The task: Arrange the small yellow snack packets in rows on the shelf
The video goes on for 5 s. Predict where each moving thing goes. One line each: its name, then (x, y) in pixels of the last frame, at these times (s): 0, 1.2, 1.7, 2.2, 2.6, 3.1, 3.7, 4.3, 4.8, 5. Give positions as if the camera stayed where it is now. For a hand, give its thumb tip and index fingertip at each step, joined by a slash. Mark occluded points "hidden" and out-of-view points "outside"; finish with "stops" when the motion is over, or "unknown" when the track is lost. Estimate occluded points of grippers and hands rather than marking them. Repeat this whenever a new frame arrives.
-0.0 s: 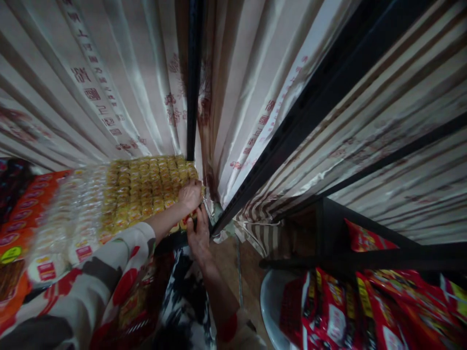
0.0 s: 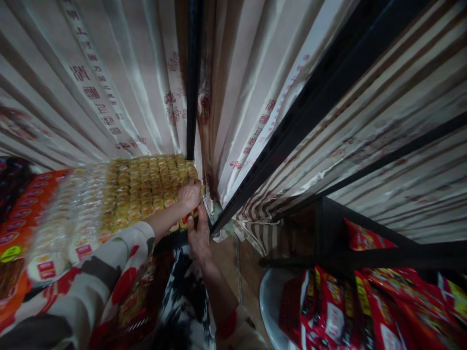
left hand: (199, 193)/(200, 186) (199, 190)/(202, 187) (174, 248)/(188, 243) (163, 251)/(178, 248) (172, 245)/(185, 244) (189, 203)/(195, 199) (193, 200)/(200, 201) (192, 200)/(201, 200) (182, 206)/(189, 206) (178, 216)/(186, 214)
right hand: (191, 219)/(196, 205) (194, 219)/(200, 199) (196, 214)/(199, 200) (194, 211)/(201, 199) (194, 207)/(197, 202) (195, 210)/(198, 203) (196, 222)/(199, 208) (194, 217)/(198, 206) (195, 220)/(199, 209) (183, 228)/(193, 215)

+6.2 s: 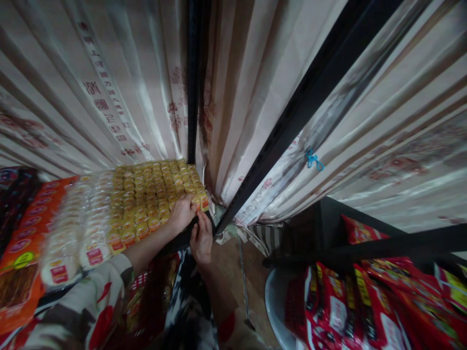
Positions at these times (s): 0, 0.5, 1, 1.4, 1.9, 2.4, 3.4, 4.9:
left hand: (194, 204)/(196, 197) (194, 204)/(198, 197) (194, 205)/(194, 201) (194, 204)/(194, 202) (194, 204)/(195, 203) (183, 209)/(186, 203) (185, 208)/(187, 210) (171, 247)/(183, 243)
right hand: (198, 226)/(198, 212) (199, 223)/(199, 209) (198, 225)/(199, 209) (197, 226)/(196, 209) (195, 223)/(196, 208) (195, 224)/(195, 208) (197, 225)/(195, 208) (181, 232)/(184, 216)

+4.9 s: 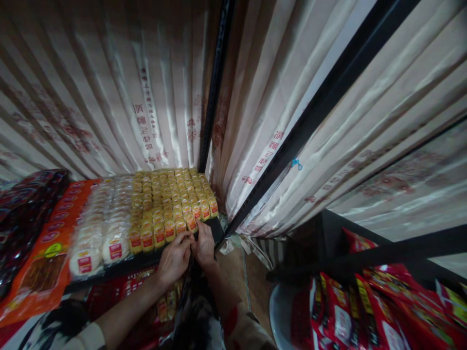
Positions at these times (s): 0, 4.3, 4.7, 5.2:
right hand: (193, 233)/(196, 219) (135, 305)/(138, 297) unknown

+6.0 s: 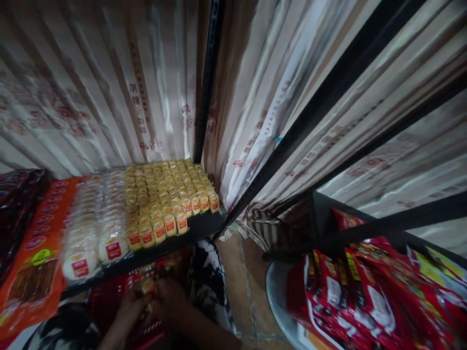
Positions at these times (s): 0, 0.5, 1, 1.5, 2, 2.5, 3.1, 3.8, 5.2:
small yellow snack packet: (147, 286) (180, 251) (204, 221) (205, 207) stops
left hand: (152, 292)/(151, 287) (186, 254)/(182, 250) (205, 224)/(204, 216) (206, 210)/(204, 205) (205, 208)/(202, 202) (205, 209)/(205, 211) stops
right hand: (155, 304)/(150, 291) (188, 270)/(187, 251) (206, 247)/(210, 227) (206, 237)/(209, 217) (207, 232)/(209, 213) (208, 228)/(209, 211) (204, 226)/(209, 210) (210, 226)/(210, 213) (143, 300)/(141, 306)

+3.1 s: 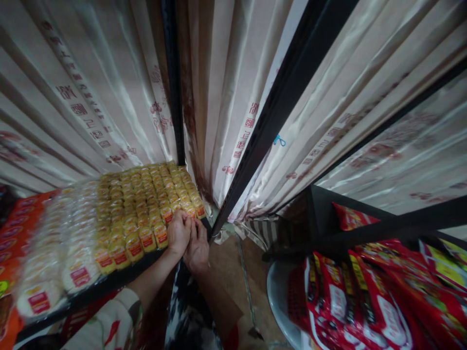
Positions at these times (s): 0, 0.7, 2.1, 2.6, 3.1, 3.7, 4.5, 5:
small yellow snack packet: hidden hidden (113, 329) (121, 314) (124, 309) (128, 302) (168, 254) (178, 223)
right hand: (187, 237)/(191, 218) (193, 237)/(193, 222) (125, 324)/(123, 330) (127, 329)/(123, 337) (129, 321)/(121, 316) (143, 314)/(135, 300) (175, 269)/(176, 248) (181, 249)/(183, 229)

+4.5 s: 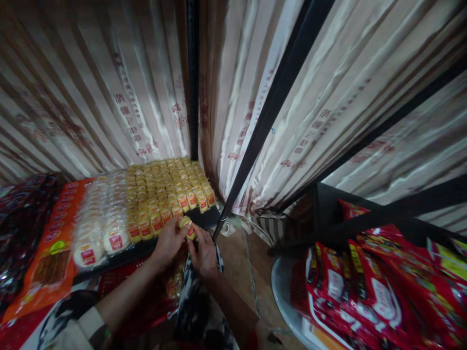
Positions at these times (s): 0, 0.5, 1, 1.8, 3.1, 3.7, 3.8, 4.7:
small yellow snack packet: (187, 227) (194, 205) stops
left hand: (189, 224)/(187, 220) (193, 205)/(194, 198) (193, 201)/(190, 198) (193, 200)/(189, 199) (198, 215)/(201, 209) (195, 223)/(200, 215) (191, 230)/(197, 219) (182, 235)/(187, 223)
right hand: (192, 240)/(193, 223) (197, 225)/(198, 210) (198, 223)/(197, 209) (199, 225)/(193, 209) (194, 222)/(195, 208) (199, 224)/(195, 214) (198, 227)/(193, 217) (191, 221)/(190, 211)

